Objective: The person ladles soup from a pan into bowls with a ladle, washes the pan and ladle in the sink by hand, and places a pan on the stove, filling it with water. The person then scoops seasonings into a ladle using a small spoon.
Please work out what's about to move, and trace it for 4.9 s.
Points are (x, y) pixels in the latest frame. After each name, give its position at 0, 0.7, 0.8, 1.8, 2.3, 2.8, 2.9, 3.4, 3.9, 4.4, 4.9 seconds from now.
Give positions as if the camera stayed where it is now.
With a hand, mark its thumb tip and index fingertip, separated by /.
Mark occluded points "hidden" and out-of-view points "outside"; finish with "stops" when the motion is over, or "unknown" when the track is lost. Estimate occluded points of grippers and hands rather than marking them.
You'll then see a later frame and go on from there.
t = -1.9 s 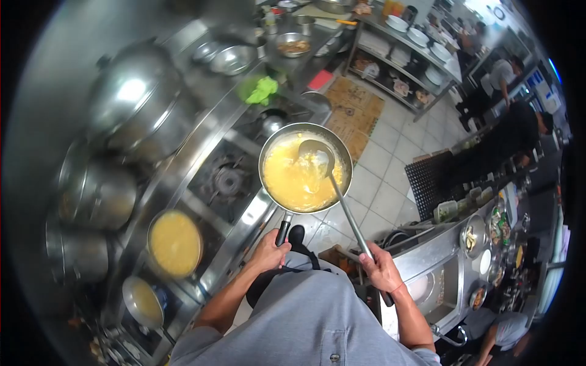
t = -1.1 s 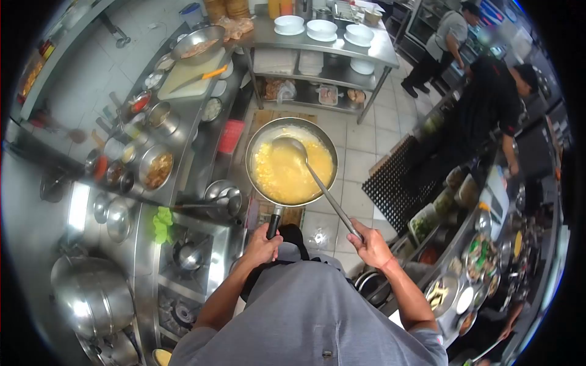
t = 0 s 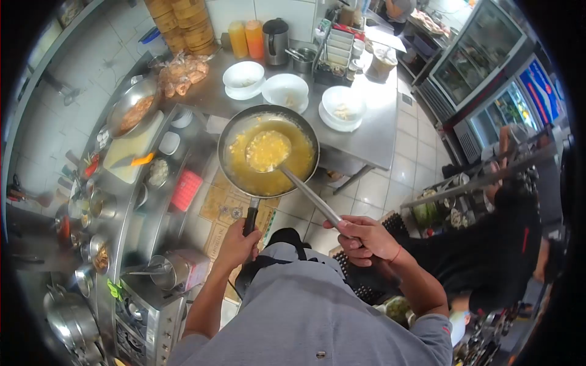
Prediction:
black-handled frying pan: (268, 151) (301, 98) (296, 102) (314, 109) (317, 113) (308, 119) (307, 120) (298, 124) (316, 111) (309, 105) (310, 102)
long metal ladle: (299, 185) (380, 96) (383, 102) (381, 100) (338, 131) (350, 136) (352, 122) (339, 144) (350, 115) (383, 102) (377, 114)
left hand: (260, 233)/(255, 233) (309, 166)/(304, 168) (312, 169)/(307, 172) (344, 176)/(338, 178) (343, 178)/(339, 181) (339, 183)/(334, 187) (338, 184)/(334, 188) (333, 187)/(327, 191) (349, 176)/(342, 177) (339, 166)/(333, 168) (339, 165)/(332, 167)
right hand: (341, 222)/(327, 231) (422, 130)/(409, 136) (420, 133)/(409, 137) (415, 140)/(406, 140) (392, 150)/(381, 140) (409, 142)/(395, 131) (406, 139)/(393, 129) (389, 152)/(379, 161) (398, 130)/(386, 139) (415, 129)/(404, 131) (406, 152)/(402, 141)

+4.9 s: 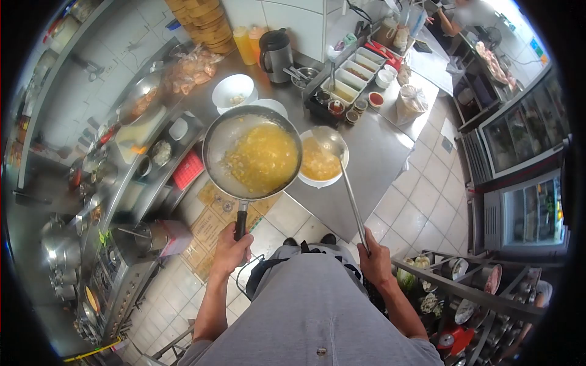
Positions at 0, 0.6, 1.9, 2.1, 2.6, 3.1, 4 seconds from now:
black-handled frying pan: (252, 153) (272, 154) (243, 164) (255, 158) (270, 155) (250, 156) (257, 155)
long metal ladle: (348, 183) (297, 175) (278, 210) (296, 200) (321, 191) (346, 184) (322, 161)
left hand: (252, 237)/(246, 236) (260, 240)/(256, 237) (249, 247)/(244, 245) (256, 243)/(251, 241) (261, 242)/(258, 239) (250, 238)/(245, 236) (255, 239)/(250, 237)
right hand: (360, 246)/(365, 229) (339, 221)/(335, 199) (323, 250)/(310, 249) (338, 245)/(324, 243) (359, 240)/(343, 237) (366, 236)/(356, 231) (352, 226)/(349, 213)

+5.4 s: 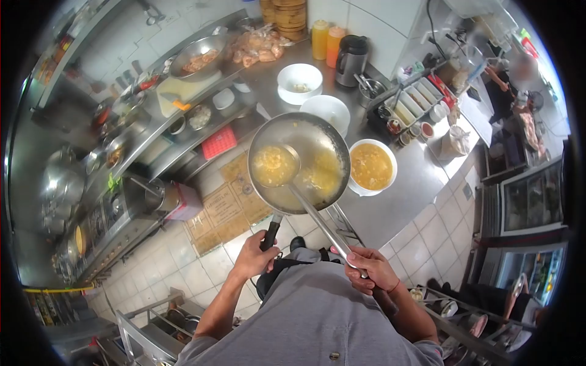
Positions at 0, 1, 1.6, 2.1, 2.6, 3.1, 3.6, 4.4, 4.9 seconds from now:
black-handled frying pan: (299, 163) (306, 147) (298, 151) (280, 165) (175, 207) (141, 228) (102, 248) (102, 315) (102, 332)
long metal ladle: (307, 205) (405, 195) (403, 192) (329, 183) (201, 202) (152, 221) (105, 225) (96, 297) (97, 316)
left hand: (276, 249)/(271, 245) (290, 229)/(285, 226) (289, 236)/(284, 232) (284, 250)/(279, 246) (195, 271)/(194, 270) (169, 275)/(166, 273) (125, 270)/(129, 270) (112, 307)/(114, 309) (101, 311)/(103, 313)
right hand: (349, 253)/(333, 251) (398, 251)/(397, 240) (405, 251)/(398, 240) (356, 222)/(354, 202) (242, 232)/(231, 212) (190, 231)/(175, 219) (124, 214)/(115, 212) (95, 276)/(93, 280) (89, 292)/(89, 298)

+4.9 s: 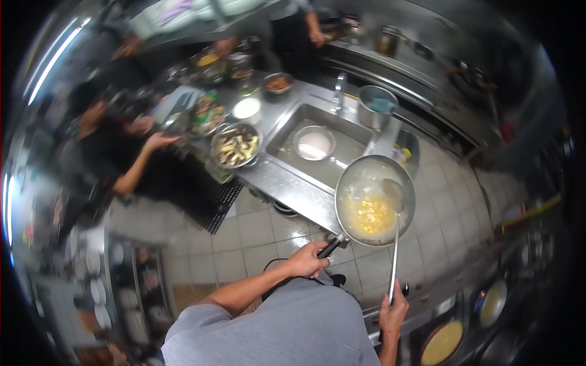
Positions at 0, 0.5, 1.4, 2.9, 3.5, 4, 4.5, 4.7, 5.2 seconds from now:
black-handled frying pan: (375, 200) (368, 158) (401, 211) (455, 244) (421, 261) (412, 278) (392, 283) (381, 274) (385, 251)
long metal ladle: (396, 234) (408, 168) (396, 177) (467, 203) (447, 210) (420, 225) (394, 230) (397, 227) (400, 193)
left hand: (330, 261)/(330, 256) (340, 232)/(336, 225) (416, 263)/(410, 264) (474, 232)/(470, 239) (451, 260)/(444, 266) (442, 261)/(439, 266) (429, 262)/(426, 265) (429, 268)/(424, 272) (432, 263)/(429, 266)
right hand: (387, 296)/(397, 279) (435, 215)/(434, 196) (430, 173)/(419, 165) (480, 173)/(472, 185) (472, 189)/(460, 197) (450, 192)/(437, 202) (432, 191)/(413, 201) (440, 191)/(420, 201) (447, 165)/(426, 174)

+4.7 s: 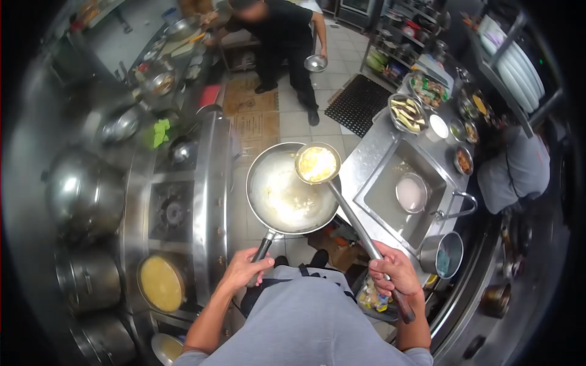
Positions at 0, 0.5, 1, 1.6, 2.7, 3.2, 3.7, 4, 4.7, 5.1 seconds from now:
black-handled frying pan: (293, 188) (314, 202) (318, 207) (327, 201) (425, 199) (399, 215) hidden hidden hidden hidden
long metal ladle: (343, 204) (376, 217) (421, 201) (396, 167) (461, 193) (441, 197) (197, 259) (164, 288) (165, 312) (155, 290)
left hand: (274, 261)/(269, 258) (278, 268)/(275, 267) (279, 272)/(275, 271) (289, 274)/(282, 270) (412, 196)/(399, 194) (375, 228)/(369, 203) (200, 303)/(207, 303) (195, 303)/(203, 302) stops
right hand: (373, 265)/(363, 245) (399, 283)/(390, 261) (427, 246)/(421, 233) (392, 215)/(401, 195) (462, 244)/(457, 227) (459, 258)/(454, 247) (252, 286)/(243, 275) (197, 295)/(184, 285) (184, 320)/(183, 318) (182, 296)/(170, 288)

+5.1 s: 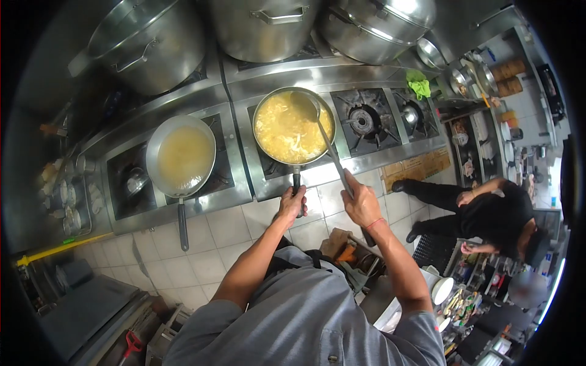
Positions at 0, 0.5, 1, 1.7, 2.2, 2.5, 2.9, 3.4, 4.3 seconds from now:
long metal ladle: (329, 145) (303, 168) (330, 156) (338, 177) (335, 155) (336, 153) (363, 141) (459, 139) (499, 150)
black-handled frying pan with orange exterior: (294, 126) (293, 126) (291, 127) (290, 136) (291, 135) (294, 135) (321, 121) (411, 119) (476, 125)
left hand: (306, 187)/(305, 191) (302, 190)/(298, 193) (288, 194)/(283, 195) (284, 204)/(281, 202) (296, 197)/(290, 197) (296, 198)/(291, 198) (315, 190)/(309, 188) (414, 168)/(409, 165) (476, 136)/(475, 133)
right hand: (345, 193)/(346, 171) (318, 205)/(311, 195) (342, 212)/(346, 190) (345, 208)/(347, 189) (355, 198)/(353, 180) (356, 201)/(356, 182) (374, 194)/(379, 177) (456, 186)/(454, 176) (496, 166)/(494, 165)

